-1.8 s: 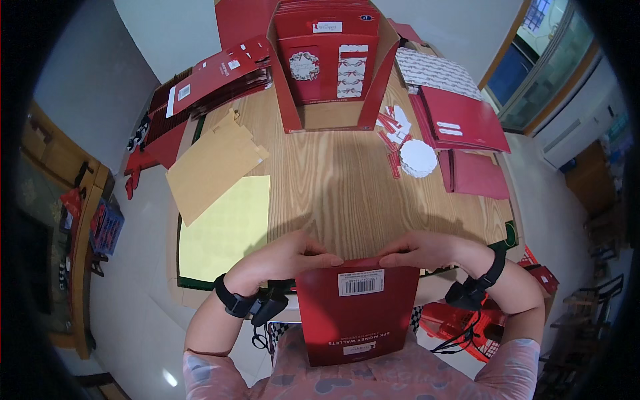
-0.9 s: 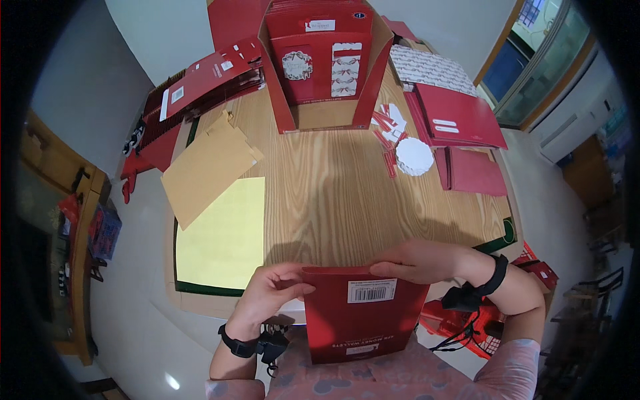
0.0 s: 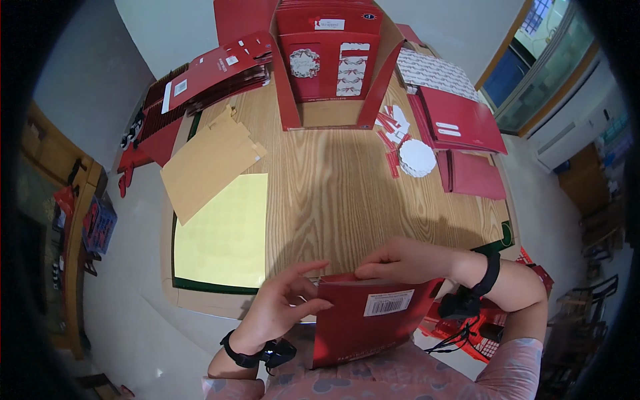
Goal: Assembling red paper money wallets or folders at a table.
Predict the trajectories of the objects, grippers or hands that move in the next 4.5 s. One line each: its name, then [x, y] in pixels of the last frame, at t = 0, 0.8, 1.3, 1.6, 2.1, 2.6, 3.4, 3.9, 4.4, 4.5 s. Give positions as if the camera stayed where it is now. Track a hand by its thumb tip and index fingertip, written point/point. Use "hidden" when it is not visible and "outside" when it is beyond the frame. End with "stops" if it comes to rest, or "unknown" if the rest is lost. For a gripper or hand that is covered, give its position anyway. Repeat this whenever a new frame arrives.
red money wallet box with window cutouts: [368, 318] [366, 318] [367, 315] [362, 313] [361, 313] [363, 314] [357, 313] [356, 319] [376, 324] [371, 281]
left hand: [326, 305]/[324, 262] [322, 300]/[314, 249] [325, 299]/[319, 251] [312, 288]/[315, 264] [308, 291]/[311, 265] [310, 294]/[312, 268] [302, 287]/[302, 266] [308, 299]/[310, 279] [299, 359]/[299, 353] [306, 338]/[305, 331]
right hand: [359, 275]/[353, 279] [339, 277]/[340, 274] [337, 272]/[338, 269] [362, 267]/[359, 268] [381, 264]/[376, 267] [391, 263]/[388, 265] [413, 266]/[402, 258] [419, 283]/[409, 271] [468, 324]/[469, 321] [458, 309]/[459, 302]

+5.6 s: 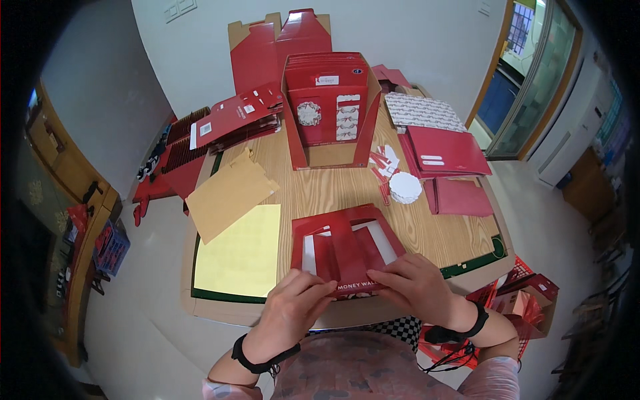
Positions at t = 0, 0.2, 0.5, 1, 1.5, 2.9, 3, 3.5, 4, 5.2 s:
red money wallet box with window cutouts: [348, 250] [341, 248] [334, 237] stops
left hand: [326, 299]/[331, 283] [323, 298]/[327, 278] [247, 290]/[241, 274] [215, 292]/[214, 291] [225, 297]/[223, 299] [232, 285]/[229, 274] [231, 284]/[229, 274] [224, 278]/[226, 271] [224, 278]/[224, 270] [215, 296]/[197, 283]
right hand: [381, 292]/[374, 274] [375, 289]/[367, 272] [369, 287]/[359, 269] [290, 295]/[283, 285] [266, 294]/[265, 287] [241, 283]/[235, 275] [241, 283]/[236, 276] [239, 278]/[237, 275] [240, 281]/[236, 276] [295, 268]/[288, 256]

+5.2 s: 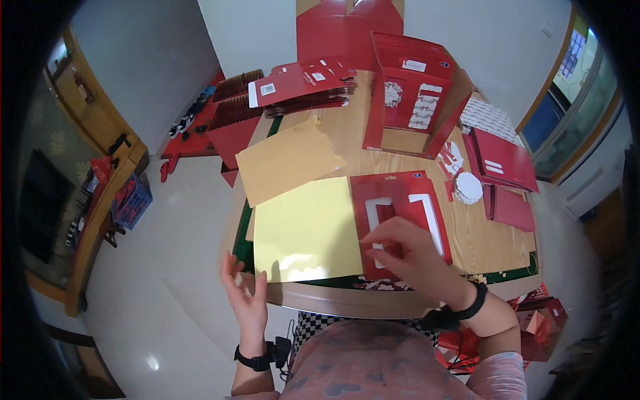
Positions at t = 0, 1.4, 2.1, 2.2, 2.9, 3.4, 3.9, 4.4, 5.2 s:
red money wallet box with window cutouts: [399, 224] [448, 243] [487, 182] [486, 182] [464, 182] [468, 185] [436, 233] [406, 261] [397, 257]
left hand: [262, 270]/[242, 253] [424, 249]/[439, 216] [445, 223]/[475, 198] [446, 215]/[481, 187] [430, 221]/[463, 188] [434, 221]/[464, 194] [368, 241]/[362, 208] [337, 283]/[352, 268] [357, 270]/[379, 247]
right hand: [373, 253]/[368, 239] [482, 222]/[499, 187] [513, 224]/[518, 218] [489, 215]/[486, 213] [470, 195]/[465, 194] [463, 189]/[469, 198] [487, 229]/[493, 210] [470, 291]/[458, 285] [409, 262]/[395, 242]

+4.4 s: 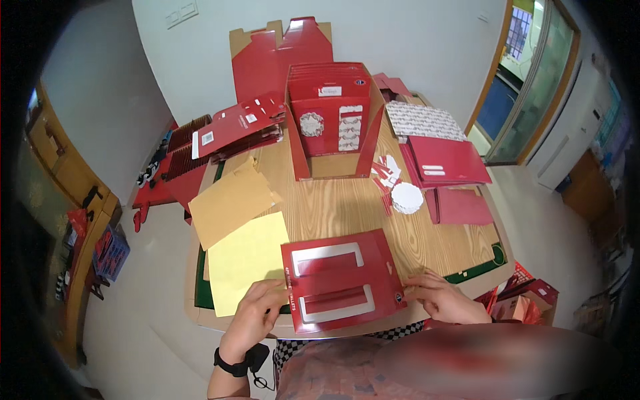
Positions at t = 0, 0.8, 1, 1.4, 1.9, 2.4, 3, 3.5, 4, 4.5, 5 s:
red money wallet box with window cutouts: [342, 280] [341, 277] [341, 277] [342, 279] [344, 279] [345, 278] [272, 240] stops
red card with two slots: [448, 161] [448, 161] [448, 161] [448, 161] [448, 161] [448, 161] [448, 161] [450, 160] [449, 159] [453, 137] [347, 249]
left hand: [281, 308]/[290, 293] [305, 294]/[320, 270] [307, 295]/[322, 269] [312, 294]/[322, 269] [321, 299]/[326, 273] [323, 293]/[328, 272] [254, 268]/[257, 242] [298, 295]/[299, 271] [308, 301]/[306, 279] [318, 299]/[317, 273] [315, 277]/[314, 262]
right hand: [422, 297]/[406, 294] [355, 279]/[337, 263] [357, 280]/[337, 260] [348, 285]/[330, 263] [347, 300]/[332, 275] [345, 306]/[335, 274] [425, 248]/[424, 227] [432, 181]/[432, 173] [422, 176]/[429, 171] [467, 144]/[465, 142] [375, 294]/[380, 265]

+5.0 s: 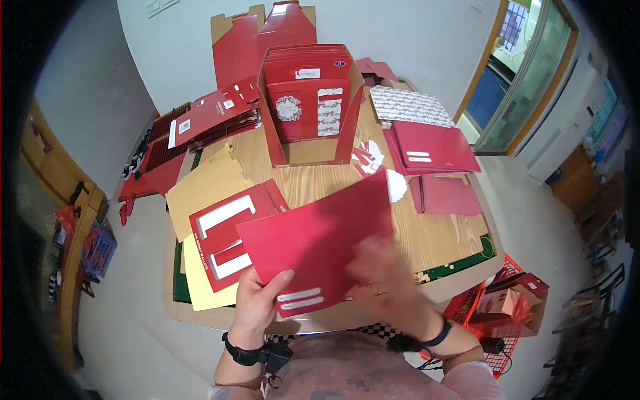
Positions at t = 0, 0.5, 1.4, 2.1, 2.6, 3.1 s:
red card with two slots: [320, 243] [359, 253] [340, 272] [324, 292] [317, 292] [317, 272]
left hand: [288, 272]/[287, 256] [326, 292]/[272, 233] [317, 286]/[319, 266] [299, 263]/[313, 236] [310, 263]/[320, 256] [321, 265]/[321, 252]
right hand: [352, 291]/[357, 260] [403, 268]/[403, 249] [371, 260]/[368, 245] [329, 300]/[323, 263] [336, 274]/[322, 267] [339, 294]/[326, 288]

